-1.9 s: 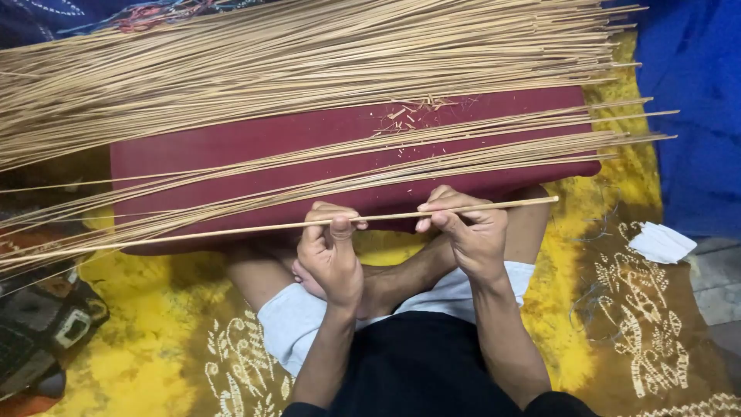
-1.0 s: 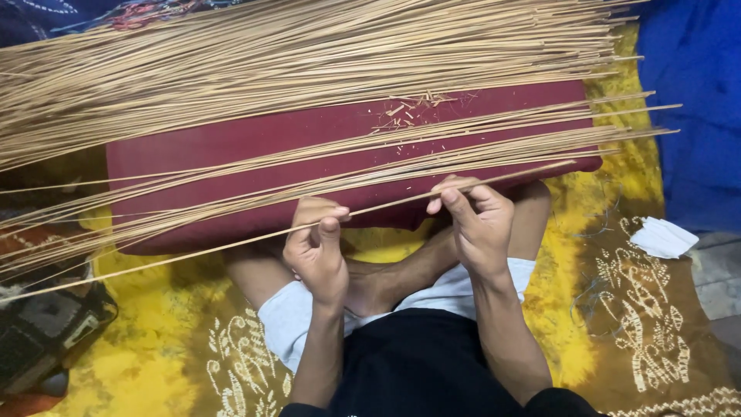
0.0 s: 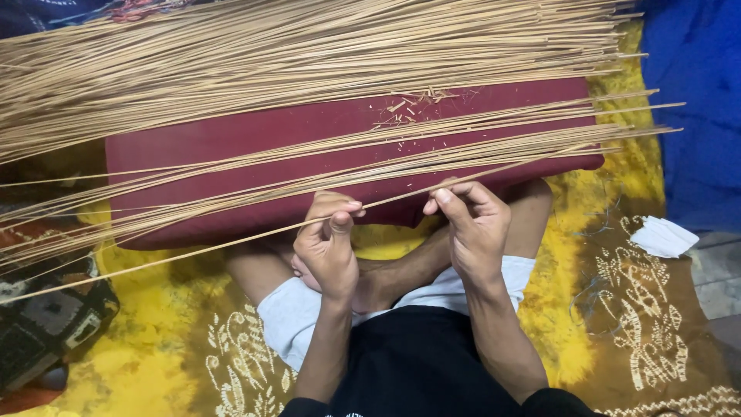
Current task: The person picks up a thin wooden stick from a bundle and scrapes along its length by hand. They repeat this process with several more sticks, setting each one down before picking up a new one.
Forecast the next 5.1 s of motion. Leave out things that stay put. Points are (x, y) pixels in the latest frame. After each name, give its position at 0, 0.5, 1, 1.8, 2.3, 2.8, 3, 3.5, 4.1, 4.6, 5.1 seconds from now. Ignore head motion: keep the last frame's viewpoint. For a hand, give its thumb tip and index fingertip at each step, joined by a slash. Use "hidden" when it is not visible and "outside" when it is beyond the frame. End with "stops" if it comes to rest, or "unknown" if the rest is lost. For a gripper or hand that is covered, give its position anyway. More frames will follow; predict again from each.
single thin wooden stick: (278, 228) (279, 226) (280, 233) (275, 219) (281, 214) (274, 221) (276, 216) (264, 214) (262, 219) (261, 224) (262, 230)
left hand: (346, 211)/(363, 209) (348, 208)/(364, 206) (370, 205)/(385, 202) (354, 198)/(365, 192) (363, 190)/(369, 193) (383, 191)/(387, 194) (381, 192)/(386, 195) (374, 192)/(380, 194) (361, 200)/(367, 199) (356, 204)/(364, 205) (358, 212)/(366, 210)
right hand: (439, 193)/(435, 194) (426, 201)/(421, 195) (429, 190)/(422, 196) (417, 132)/(440, 67) (463, 178)/(448, 170) (497, 174)/(461, 175) (543, 188)/(469, 178) (469, 185)/(458, 185) (518, 184)/(467, 187) (496, 182)/(481, 193) (504, 183)/(500, 181)

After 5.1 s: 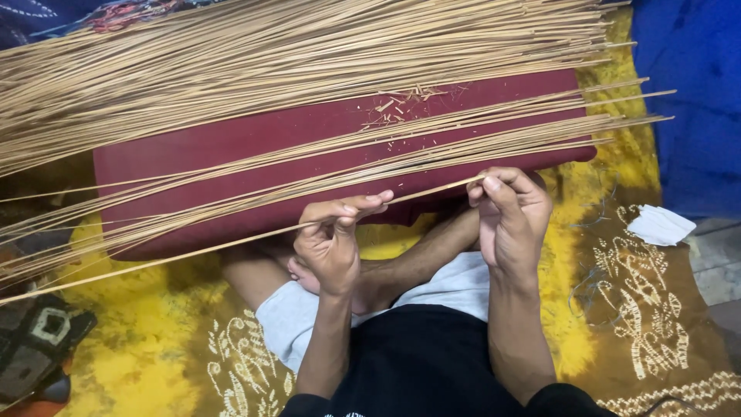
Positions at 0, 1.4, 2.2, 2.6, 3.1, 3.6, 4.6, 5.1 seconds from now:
single thin wooden stick: (249, 239) (249, 238) (241, 223) (243, 223) (245, 231) (249, 231) (250, 223) (243, 216)
left hand: (343, 215)/(352, 213) (340, 212)/(348, 208) (323, 197)/(327, 191) (330, 196)/(332, 191) (336, 195)/(340, 193) (343, 197)/(346, 193) (352, 194)/(344, 197) (333, 189)/(325, 190)
right hand: (489, 180)/(485, 178) (475, 185)/(474, 186) (468, 100)/(444, 91) (441, 160)/(440, 154) (441, 167)/(438, 168) (475, 171)/(439, 187) (453, 181)/(442, 194) (414, 98)/(431, 117)

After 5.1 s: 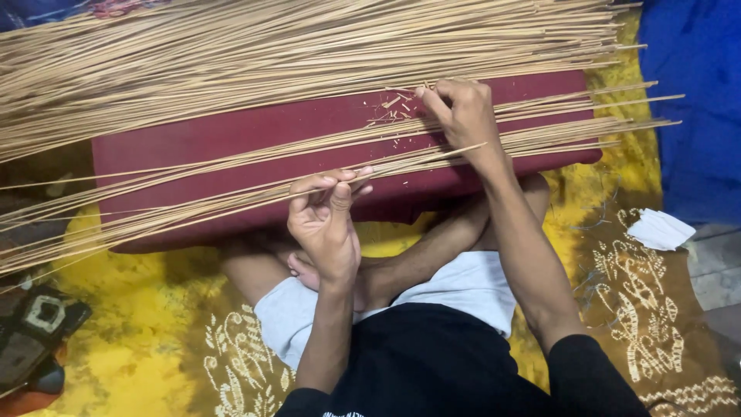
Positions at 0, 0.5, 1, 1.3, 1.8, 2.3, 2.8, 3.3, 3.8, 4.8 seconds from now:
single thin wooden stick: (249, 205) (248, 197) (242, 194) (237, 195) (242, 198) (242, 207) (243, 222) (245, 223) (245, 223) (233, 222)
left hand: (341, 180)/(332, 181) (343, 176)/(334, 175) (387, 181)/(359, 175) (390, 184)/(366, 184) (394, 185)/(372, 187) (396, 186)/(373, 190) (404, 190)/(380, 197) (406, 191)/(384, 197) (406, 193)/(384, 197) (367, 178)/(362, 182)
right hand: (422, 92)/(439, 112) (436, 173)/(423, 141) (424, 182)/(420, 175) (487, 171)/(437, 169) (432, 188)/(426, 204) (447, 194)/(430, 190) (453, 190)/(445, 193) (455, 192)/(453, 201) (447, 197)/(448, 204) (462, 132)/(437, 125)

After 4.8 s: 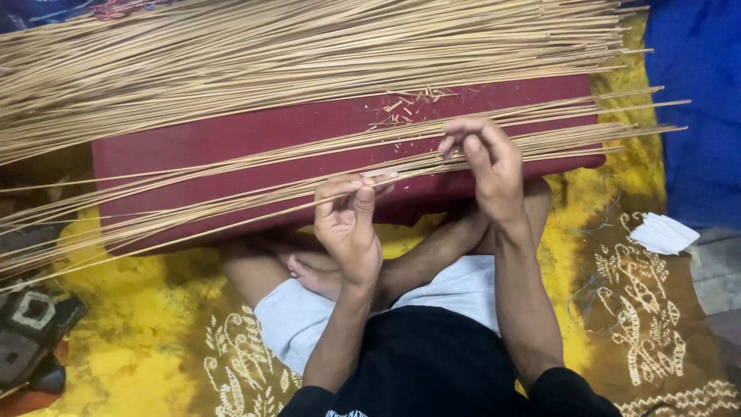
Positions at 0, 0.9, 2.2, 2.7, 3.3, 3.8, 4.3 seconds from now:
single thin wooden stick: (232, 225) (244, 225) (251, 241) (251, 234) (239, 221) (242, 221) (245, 214)
left hand: (368, 181)/(363, 186) (389, 195)/(382, 199) (400, 204)/(392, 211) (400, 203)/(391, 208) (384, 195)/(372, 187) (385, 188)/(379, 190) (403, 201)/(397, 203)
right hand: (466, 136)/(441, 128) (462, 202)/(444, 200) (458, 202)/(458, 213) (447, 216)/(441, 228) (431, 88)/(440, 57) (444, 188)/(442, 198) (469, 176)/(470, 230)

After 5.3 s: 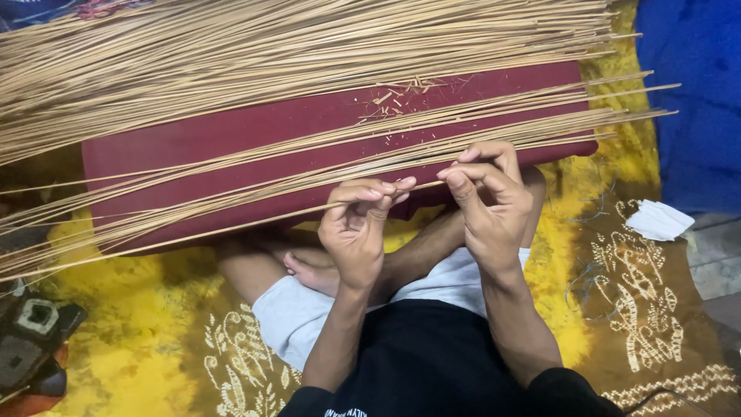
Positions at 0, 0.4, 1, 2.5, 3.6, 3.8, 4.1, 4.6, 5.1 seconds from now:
single thin wooden stick: (232, 227) (231, 214) (230, 202) (227, 209) (230, 209) (230, 205) (230, 201) (231, 198) (332, 146)
left hand: (385, 192)/(380, 196) (380, 185)/(373, 185) (373, 177)/(367, 176) (373, 186)/(367, 190) (398, 183)/(385, 181) (400, 184)/(385, 181) (403, 186)/(386, 184) (386, 176)/(374, 174) (121, 193)/(144, 187)
right hand: (449, 171)/(439, 172) (516, 132)/(497, 145) (441, 168)/(413, 173) (438, 181)/(426, 178) (444, 176)/(435, 183) (437, 178)/(439, 197) (481, 181)/(436, 200) (440, 173)/(441, 172) (619, 81)/(626, 74)

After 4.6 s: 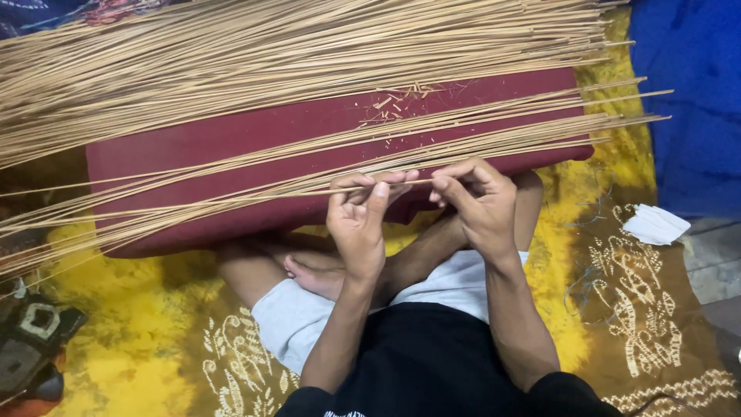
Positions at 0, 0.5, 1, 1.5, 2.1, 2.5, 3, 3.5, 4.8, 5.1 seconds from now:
single thin wooden stick: (232, 203) (331, 152) (343, 141) hidden hidden hidden hidden hidden hidden hidden
small bunch of thin wooden sticks: (347, 136) (347, 136) (347, 136) (350, 130) (348, 135) (350, 133) (369, 122) (377, 123) (364, 137) (363, 137)
left hand: (384, 181)/(372, 179) (122, 199)/(145, 193) (166, 175)/(170, 186) (217, 164)/(208, 159) (238, 169)/(231, 159) (234, 160)/(226, 155) (304, 157)/(284, 132) (310, 146)/(289, 154) (313, 157)/(290, 162) (311, 157)/(290, 164)
right hand: (436, 178)/(437, 177) (609, 88)/(615, 81) (613, 86)/(620, 82) (580, 117)/(569, 90) (574, 116)/(567, 97) (567, 120)/(567, 102) (582, 94)/(585, 89) (549, 120)/(549, 88) (418, 111)/(418, 106) (413, 112)/(413, 110)

